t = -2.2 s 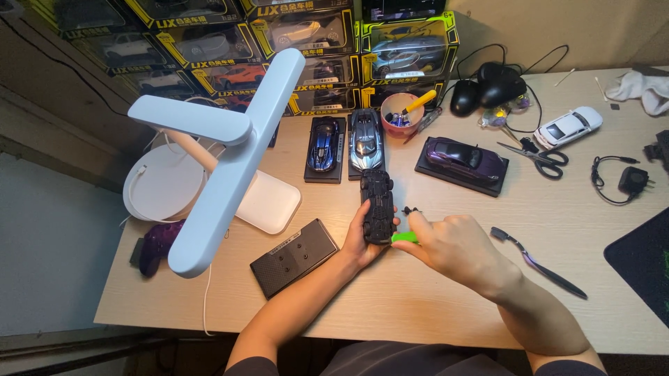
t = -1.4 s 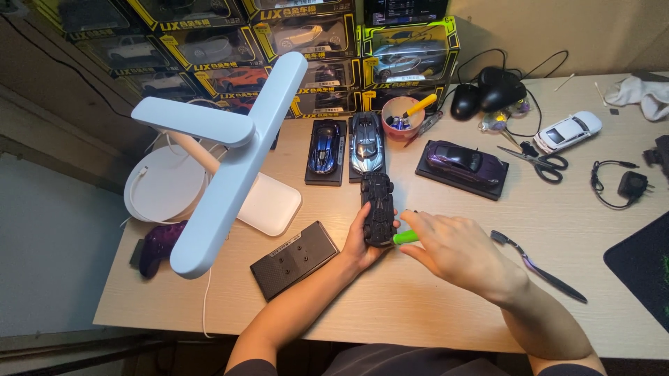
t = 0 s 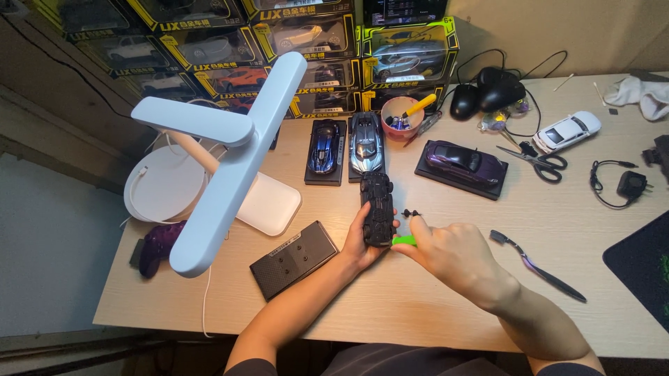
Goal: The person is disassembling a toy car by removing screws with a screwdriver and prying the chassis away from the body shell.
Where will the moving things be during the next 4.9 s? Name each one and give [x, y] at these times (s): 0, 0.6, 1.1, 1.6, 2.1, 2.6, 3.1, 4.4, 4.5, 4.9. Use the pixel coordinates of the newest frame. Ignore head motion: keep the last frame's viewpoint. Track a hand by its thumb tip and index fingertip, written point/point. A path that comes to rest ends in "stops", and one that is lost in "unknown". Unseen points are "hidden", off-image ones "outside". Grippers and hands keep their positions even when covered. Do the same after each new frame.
green-handled screwdriver: [403, 240] [400, 245] [398, 243] [402, 242] [404, 237] [401, 237] [402, 243] [404, 241] [419, 235] [488, 210]
left hand: [369, 202]/[393, 208] [369, 201]/[395, 209] [369, 204]/[393, 209] [368, 202]/[392, 208] [366, 201]/[393, 208] [368, 202]/[395, 209] [368, 201]/[394, 208] [366, 201]/[390, 207] [359, 200]/[391, 207] [396, 222]/[377, 191]
right hand: [399, 247]/[424, 239] [401, 258]/[404, 243] [400, 250]/[410, 246] [402, 242]/[418, 238] [404, 241]/[422, 231] [403, 249]/[404, 229] [401, 252]/[420, 239] [398, 249]/[421, 238] [414, 241]/[431, 232] [497, 225]/[498, 204]

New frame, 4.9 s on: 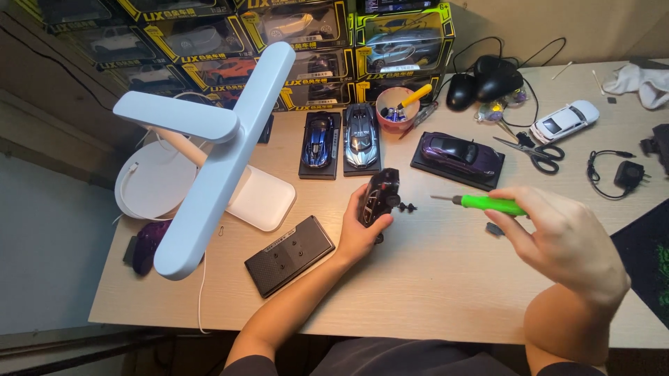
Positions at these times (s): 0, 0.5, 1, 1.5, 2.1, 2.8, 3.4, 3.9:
black toy car: [378, 198] [363, 193] [408, 251] [396, 241] [407, 244] [374, 181] [353, 181] [373, 221]
green-handled screwdriver: [483, 203] [503, 211] [526, 218] [542, 219] [567, 223] [550, 222] [539, 225] [478, 217]
left hand: [391, 216]/[372, 184] [365, 211]/[350, 179] [409, 273]/[414, 232] [401, 263]/[405, 226] [356, 224]/[368, 172] [376, 204]/[364, 168] [342, 171]/[357, 178] [373, 244]/[366, 201]
right hand: [491, 218]/[493, 196] [513, 226]/[512, 203] [535, 226]/[536, 214] [553, 225]/[554, 210] [582, 230]/[586, 213] [566, 231]/[569, 212] [553, 232]/[550, 216] [496, 229]/[488, 211]

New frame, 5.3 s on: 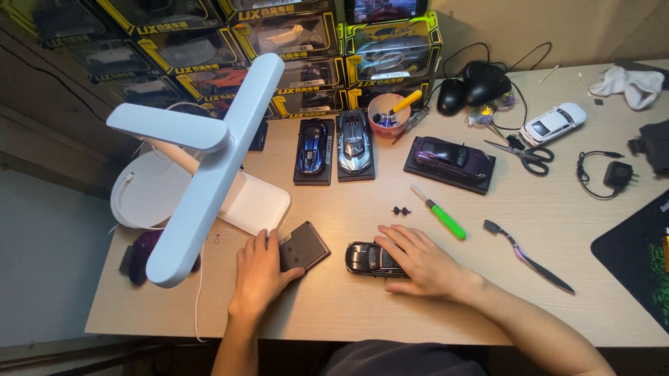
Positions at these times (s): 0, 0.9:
left hand: [300, 270]/[274, 233] [310, 282]/[297, 239]
right hand: [384, 289]/[377, 238] [391, 267]/[382, 233]

